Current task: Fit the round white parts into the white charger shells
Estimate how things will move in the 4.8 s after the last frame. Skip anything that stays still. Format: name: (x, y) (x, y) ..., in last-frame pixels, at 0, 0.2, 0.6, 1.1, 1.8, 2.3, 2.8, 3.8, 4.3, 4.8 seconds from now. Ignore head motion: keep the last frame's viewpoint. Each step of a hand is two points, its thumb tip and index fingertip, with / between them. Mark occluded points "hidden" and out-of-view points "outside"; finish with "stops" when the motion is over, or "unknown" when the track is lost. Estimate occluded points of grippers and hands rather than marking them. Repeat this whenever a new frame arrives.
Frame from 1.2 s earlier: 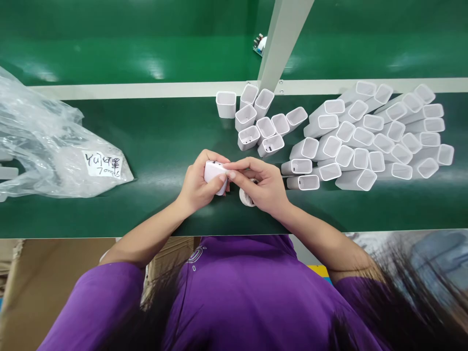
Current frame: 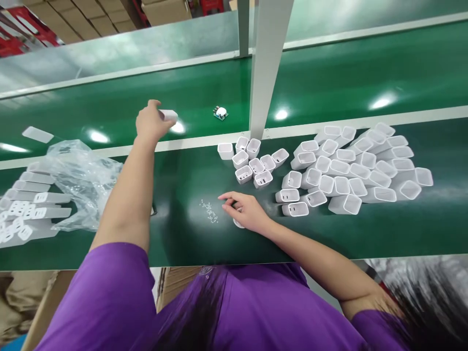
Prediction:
white charger shell: (168, 116) (174, 119) (133, 143) (133, 143) (133, 143) (133, 143) (133, 143) (133, 143) (133, 143) hidden
white charger shell: (225, 151) (225, 151) (225, 153) (211, 167) (219, 195) (213, 198) (220, 198) (225, 200) stops
round white ring: (238, 222) hidden hidden hidden (244, 213) (249, 199) (248, 206) stops
left hand: (187, 125)/(161, 111) (193, 118)/(170, 106) (234, 158)/(233, 142) (214, 173)/(213, 159) (225, 202)/(227, 187) (202, 184)/(232, 188) (213, 191)/(231, 188) (236, 214)/(232, 188) (228, 207)/(227, 182) (224, 201)/(230, 183)
right hand: (223, 206)/(217, 201) (225, 207)/(220, 204) (220, 215)/(218, 214) (220, 217)/(221, 220) (229, 194)/(229, 195) (236, 187)/(232, 186) (235, 190)/(234, 192) (238, 196)/(231, 196) (237, 196)/(228, 195) (233, 193)/(230, 193)

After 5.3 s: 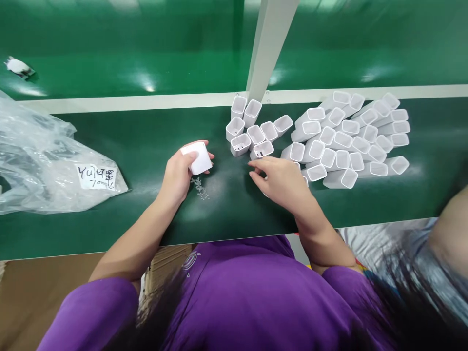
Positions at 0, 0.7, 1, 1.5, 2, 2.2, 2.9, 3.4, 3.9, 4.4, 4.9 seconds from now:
white charger shell: (197, 157) (205, 163) (215, 170) (222, 177) (222, 176) (221, 176) (206, 175) (203, 174) (203, 172) (201, 174) (210, 181)
round white ring: (249, 185) (249, 187) (249, 188) (249, 190) (248, 187) hidden hidden hidden (230, 211) (228, 215) (243, 182)
left hand: (196, 150)/(206, 145) (204, 161)/(213, 149) (215, 175)/(220, 154) (230, 188)/(227, 162) (233, 191)/(228, 161) (234, 191)/(228, 160) (215, 173)/(220, 153) (211, 174)/(218, 153) (213, 172)/(218, 152) (211, 171)/(218, 156) (215, 170)/(225, 162)
right hand: (253, 170)/(248, 167) (252, 163)/(251, 168) (230, 168)/(230, 169) (234, 168)/(230, 168) (238, 170)/(229, 169) (237, 170)/(227, 167) (224, 184)/(210, 174) (225, 186)/(209, 176) (227, 189)/(205, 172) (223, 192)/(203, 173) (244, 149)/(229, 163)

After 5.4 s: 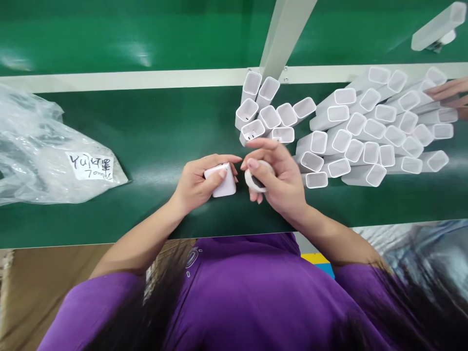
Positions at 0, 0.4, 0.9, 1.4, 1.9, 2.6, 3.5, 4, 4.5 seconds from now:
white charger shell: (221, 180) (229, 189) (223, 191) (221, 193) (230, 182) (225, 193) (235, 194) (231, 193) (158, 109)
round white ring: (258, 175) (249, 180) (243, 186) (255, 173) (268, 159) (242, 177) (266, 175) (260, 178) (251, 172)
left hand: (232, 169)/(241, 163) (238, 177)/(245, 170) (236, 183)/(237, 179) (237, 183)/(232, 183) (238, 173)/(236, 157) (240, 179)/(234, 177) (235, 183)/(229, 161) (236, 182)/(227, 167) (177, 94)/(151, 77)
right hand: (249, 162)/(241, 145) (248, 172)/(233, 158) (246, 178)/(226, 174) (242, 180)/(226, 181) (260, 149)/(260, 123) (244, 171)/(227, 165) (253, 162)/(245, 157) (235, 175)/(234, 170) (233, 167)/(227, 161)

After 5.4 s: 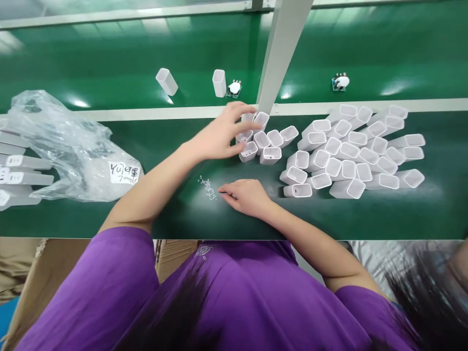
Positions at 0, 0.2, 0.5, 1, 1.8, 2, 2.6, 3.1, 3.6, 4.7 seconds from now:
white charger shell: (249, 151) (249, 152) (249, 149) (230, 148) (232, 172) (225, 176) stops
round white ring: hidden hidden hidden (242, 194) (252, 191) (251, 191) (251, 188) (253, 185) (250, 186) (250, 191)
left hand: (248, 142)/(253, 128) (252, 157)/(258, 148) (248, 159)/(255, 150) (225, 148)/(218, 149) (232, 182)/(235, 161) (229, 174)/(232, 166) (230, 177)/(231, 164) (234, 181)/(230, 165) (235, 184)/(230, 165) (227, 176)/(229, 160)
right hand: (222, 192)/(219, 191) (219, 199)/(218, 198) (220, 200)/(221, 204) (223, 186)/(224, 187) (244, 167)/(243, 170) (242, 169)/(241, 172) (242, 170)/(238, 172) (241, 174)/(236, 171) (240, 174)/(234, 169) (246, 165)/(238, 158)

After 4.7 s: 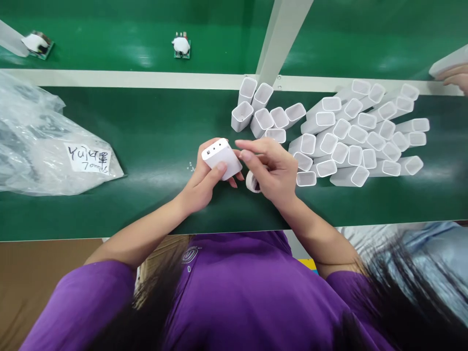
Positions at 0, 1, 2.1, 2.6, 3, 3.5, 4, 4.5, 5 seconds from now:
white charger shell: (222, 159) (230, 183) (220, 171) (217, 174) (215, 175) (215, 176) (216, 175) (181, 121) (147, 43)
round white ring: (254, 181) hidden (249, 181) (247, 182) (248, 183) (249, 183) (249, 183) (247, 178) (238, 170)
left hand: (226, 164)/(227, 143) (241, 191)/(237, 172) (226, 161)/(229, 157) (227, 162)/(228, 162) (226, 165)/(227, 163) (228, 167)/(229, 166) (227, 167)/(227, 164) (191, 116)/(164, 95) (158, 48)/(132, 13)
right hand: (249, 150)/(238, 141) (249, 152)/(246, 156) (227, 164)/(225, 158) (226, 168)/(223, 163) (226, 169)/(223, 166) (227, 171)/(223, 168) (227, 170)/(223, 169) (232, 153)/(224, 152) (232, 171)/(218, 165)

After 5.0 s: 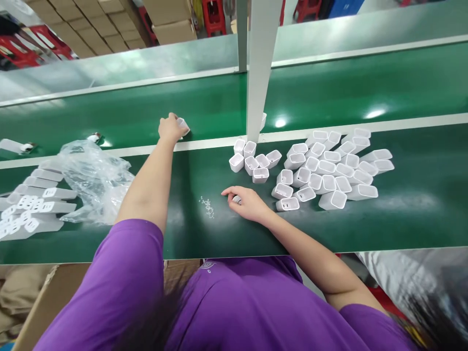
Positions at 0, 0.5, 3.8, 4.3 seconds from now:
white charger shell: (182, 127) (172, 131) stops
left hand: (188, 130)/(177, 118) (231, 161)/(237, 149) unknown
right hand: (232, 200)/(221, 196) (219, 211)/(216, 211) unknown

